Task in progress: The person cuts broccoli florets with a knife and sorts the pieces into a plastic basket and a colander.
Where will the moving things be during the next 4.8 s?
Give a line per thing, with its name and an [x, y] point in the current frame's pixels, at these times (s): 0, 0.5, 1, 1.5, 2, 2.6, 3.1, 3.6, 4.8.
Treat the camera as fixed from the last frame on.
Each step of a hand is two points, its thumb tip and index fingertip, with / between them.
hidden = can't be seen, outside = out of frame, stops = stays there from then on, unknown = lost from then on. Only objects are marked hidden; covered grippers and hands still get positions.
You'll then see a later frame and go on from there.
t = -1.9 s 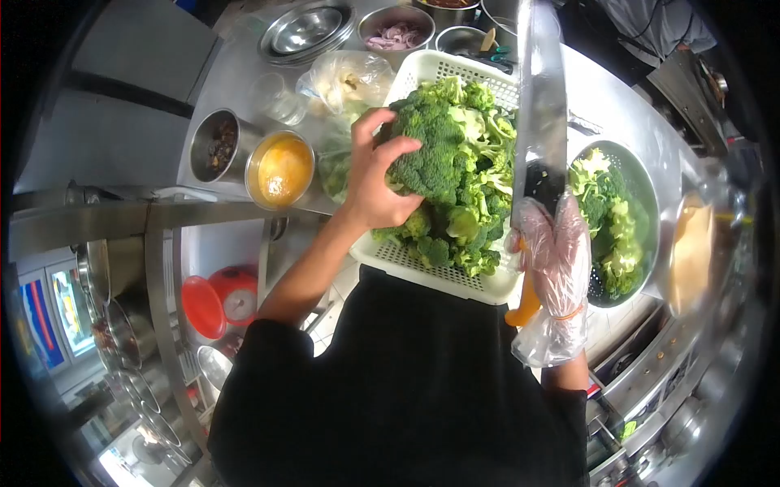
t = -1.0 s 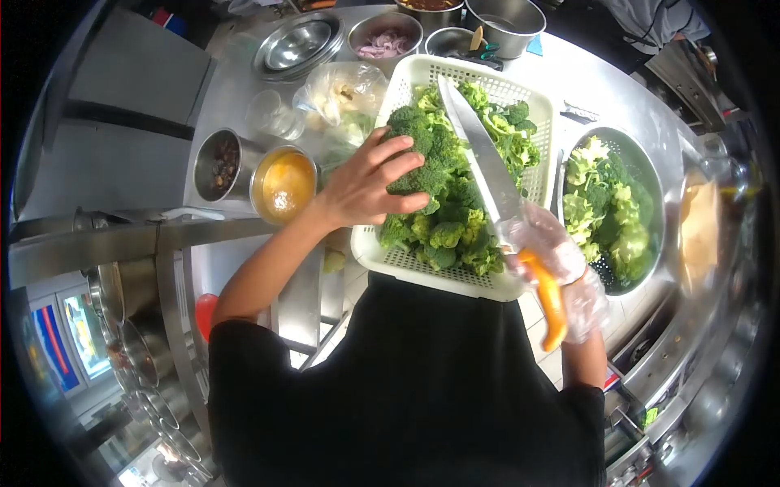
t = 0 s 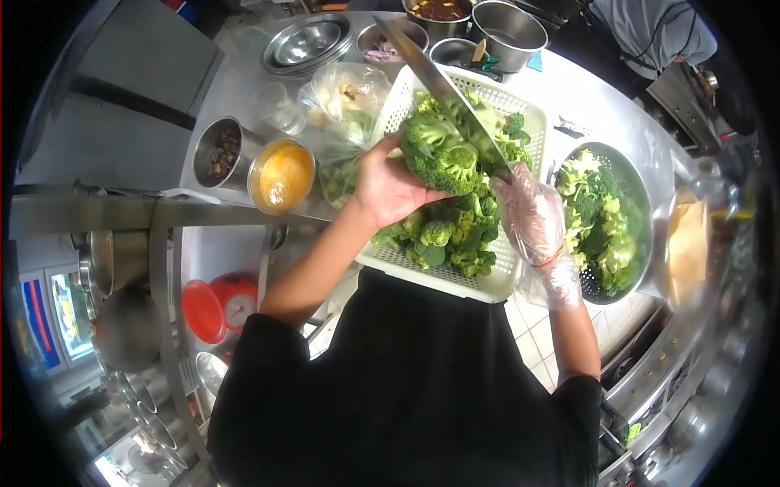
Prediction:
large knife with orange handle: [469, 128] [474, 126] [475, 140] [477, 176] [522, 131] [449, 117] [474, 108] [458, 142] [482, 140]
broccoli head with thick pale stalk: [441, 152] [445, 155] [424, 140] [424, 136] [393, 103] [404, 142] [417, 139] [401, 172] [423, 125]
left hand: [397, 126]/[447, 129] [399, 130]/[440, 129] [415, 151]/[405, 111] [423, 167]/[417, 120] [348, 107]/[393, 96] [351, 140]/[400, 86] [349, 132]/[401, 73] [359, 136]/[412, 123] [432, 143]/[406, 112]
right hand: [497, 185]/[505, 178] [500, 197]/[505, 173] [486, 211]/[485, 197] [482, 211]/[474, 200] [523, 202]/[528, 192] [451, 191]/[455, 172] [469, 190]/[473, 167] [460, 208]/[454, 188] [476, 207]/[483, 183]

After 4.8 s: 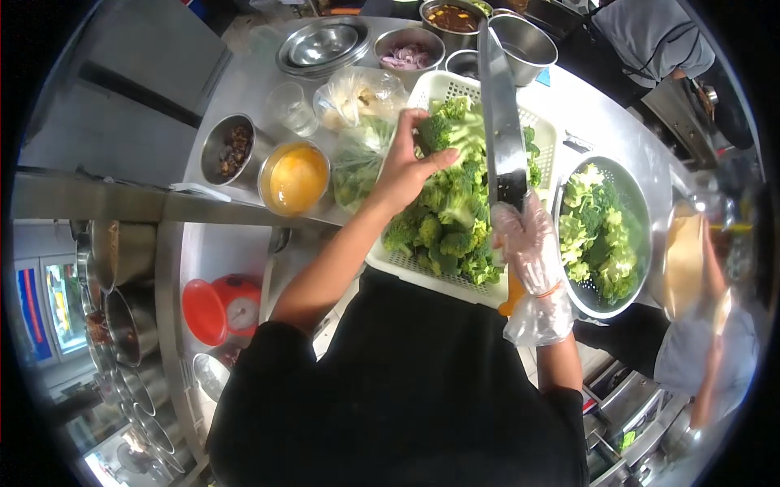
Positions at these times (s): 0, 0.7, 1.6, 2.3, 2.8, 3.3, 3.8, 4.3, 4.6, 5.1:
large knife with orange handle: [506, 152] [507, 202] [625, 312] [621, 392] [603, 348] [587, 300] [561, 306] [545, 348] [521, 417] [519, 439]
broccoli head with thick pale stalk: [448, 134] [465, 130] [549, 153] hidden hidden hidden [428, 121] [464, 144] [524, 248] [503, 307]
left hand: [458, 152]/[432, 120] [462, 148]/[454, 104] [533, 170]/[562, 141] [677, 418]/[690, 424] unknown
right hand: [498, 216]/[504, 193] [506, 257]/[520, 240] [598, 352]/[601, 348] [605, 416]/[605, 412] [593, 390]/[599, 375] [564, 351]/[569, 345] [531, 359]/[535, 354] [514, 387]/[523, 379] [492, 442]/[490, 438] [492, 461]/[489, 456]

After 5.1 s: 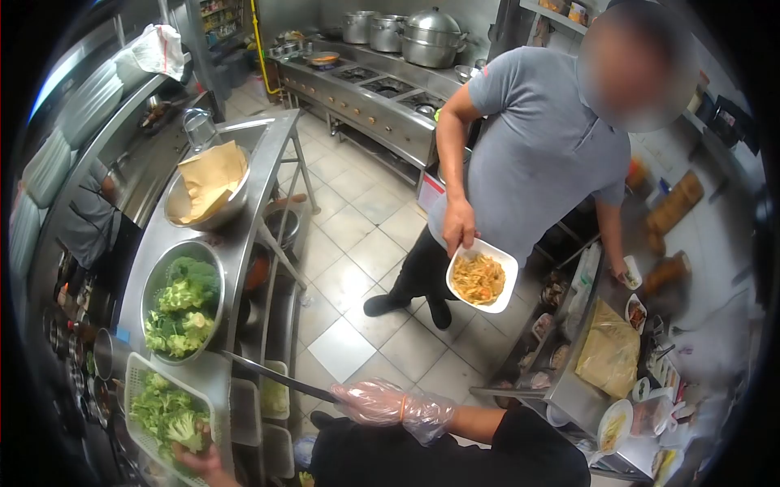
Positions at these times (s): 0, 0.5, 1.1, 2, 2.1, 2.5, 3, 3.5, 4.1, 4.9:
large knife with orange handle: [296, 386] [194, 413] [175, 437] [160, 429] [157, 431] [169, 423] [160, 410] [155, 415] [150, 415] [176, 316]
broccoli head with thick pale stalk: [185, 430] [148, 437] [137, 435] [134, 420] [135, 422] [134, 426] [136, 452] [136, 442] [131, 445] [141, 329]
left hand: [173, 438]/[175, 415] [141, 437]/[138, 429] [135, 444]/[130, 436] [142, 433]/[126, 421] [140, 432]/[123, 419] [141, 436]/[128, 426] [127, 455]/[128, 447] [132, 448]/[131, 434] [135, 450]/[123, 440] [144, 323]/[141, 335]
right hand: [340, 402]/[345, 400] [224, 435]/[222, 429] [198, 448]/[194, 444] [181, 438]/[183, 432] [184, 439]/[183, 433] [182, 426]/[177, 417] [175, 418]/[176, 412] [174, 428]/[175, 425] [168, 421]/[166, 418] [207, 316]/[195, 306]

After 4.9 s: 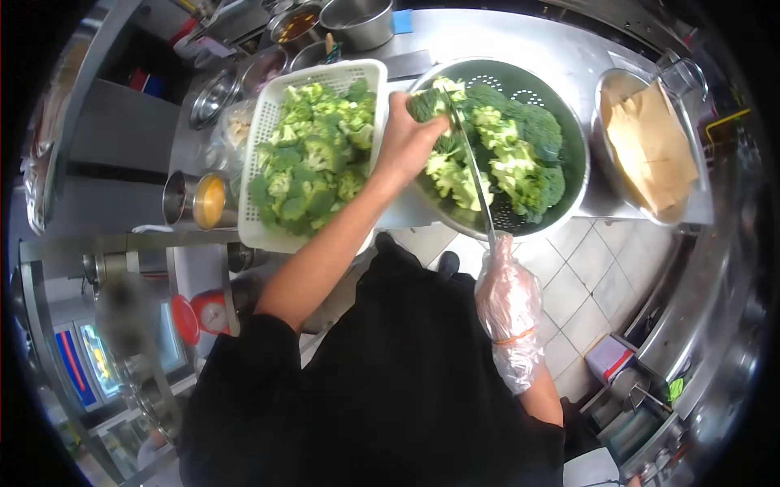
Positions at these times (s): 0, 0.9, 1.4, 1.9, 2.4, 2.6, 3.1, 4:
large knife with orange handle: [479, 189] [400, 170] [285, 222] [250, 282] [243, 318] [283, 371] [247, 443] [304, 468]
broccoli head with thick pale stalk: [429, 107] [237, 263] [211, 298] [267, 368] [267, 408] [288, 452] [280, 481] outside
left hand: [442, 119]/[419, 106] [254, 268]/[245, 245] [202, 311]/[198, 284] [241, 376]/[243, 358] [241, 405]/[252, 401] [267, 451]/[274, 447] [269, 483]/[269, 479] outside
right hand: [491, 262]/[503, 233] [436, 218]/[431, 202] [341, 271]/[347, 261] [311, 321]/[298, 286] [304, 358]/[290, 328] [302, 393]/[290, 365] [290, 458]/[283, 445] [390, 473]/[369, 466]

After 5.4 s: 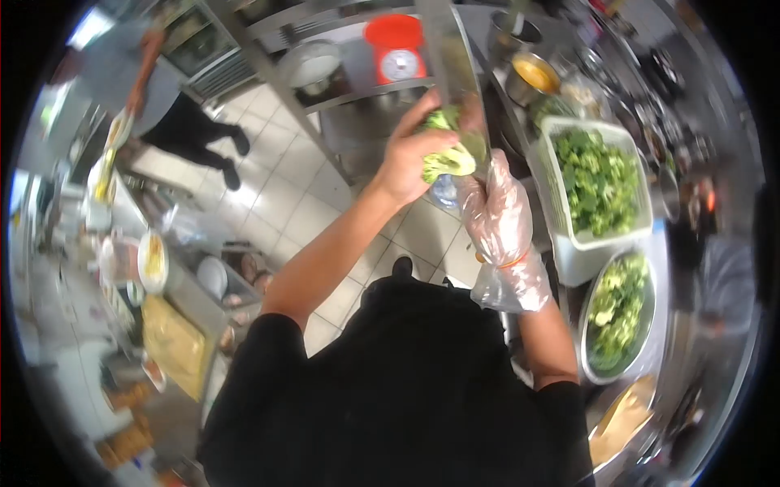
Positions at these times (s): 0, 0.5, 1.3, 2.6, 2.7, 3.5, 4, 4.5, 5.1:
large knife with orange handle: [467, 122] [658, 246] [633, 387] [650, 385] [648, 387] [685, 206] [673, 171] [658, 188] [650, 196]
broccoli head with thick pale stalk: [446, 146] [597, 163] hidden hidden hidden hidden hidden hidden hidden
broccoli head with dark leaves: hidden hidden [623, 337] [617, 326] [618, 325] [613, 177] [606, 142] [605, 141] [602, 130]
left hand: [447, 138]/[462, 94] [612, 150]/[617, 138] [634, 349]/[640, 353] [618, 333]/[645, 333] [618, 337]/[639, 331] [619, 175]/[614, 146] [604, 150]/[608, 101] [608, 142]/[619, 133] [600, 135]/[609, 107]
right hand: [472, 176]/[481, 159] [645, 256]/[646, 250] [622, 393]/[624, 387] [635, 394]/[638, 386] [632, 396]/[636, 389] [651, 228]/[653, 224] [648, 179]/[649, 177] [642, 189]/[640, 189] [636, 207]/[635, 207]

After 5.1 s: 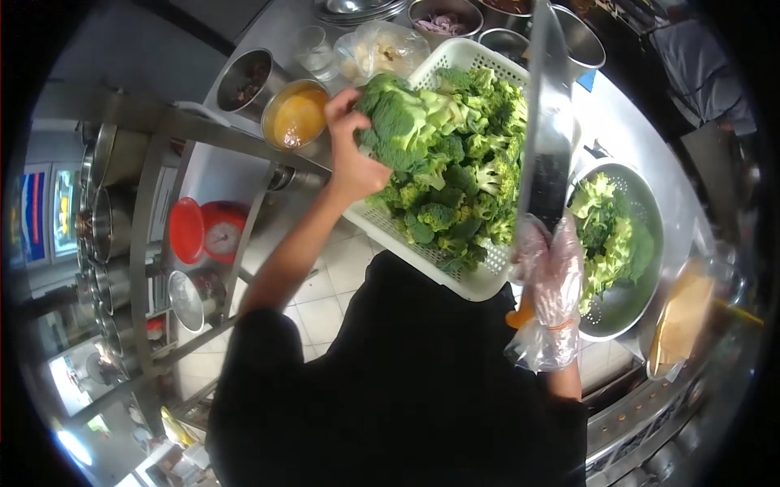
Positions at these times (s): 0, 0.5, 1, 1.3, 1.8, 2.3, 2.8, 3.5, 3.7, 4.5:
large knife with orange handle: [547, 164] [504, 166] [510, 121] [470, 98] [493, 104] [485, 91] [458, 86] [545, 89] [489, 92] [488, 89]
broccoli head with dark leaves: [405, 122] [444, 120] [421, 111] [429, 116] [443, 109] [439, 93] [425, 93] [456, 98] [464, 111] [426, 109]
left hand: [404, 143]/[364, 114] [419, 140]/[439, 134] [365, 97]/[410, 88] [384, 101]/[414, 89] [416, 102]/[415, 84] [433, 117]/[402, 61] [427, 128]/[398, 70] [430, 130]/[425, 84] [447, 145]/[441, 97] [395, 95]/[433, 89]
right hand: [530, 222]/[532, 204] [505, 203]/[498, 191] [512, 188]/[527, 161] [492, 170]/[501, 148] [496, 167]/[503, 141] [504, 162]/[512, 130] [488, 169]/[498, 140] [525, 161]/[544, 138] [508, 170]/[519, 138] [513, 161]/[519, 145]

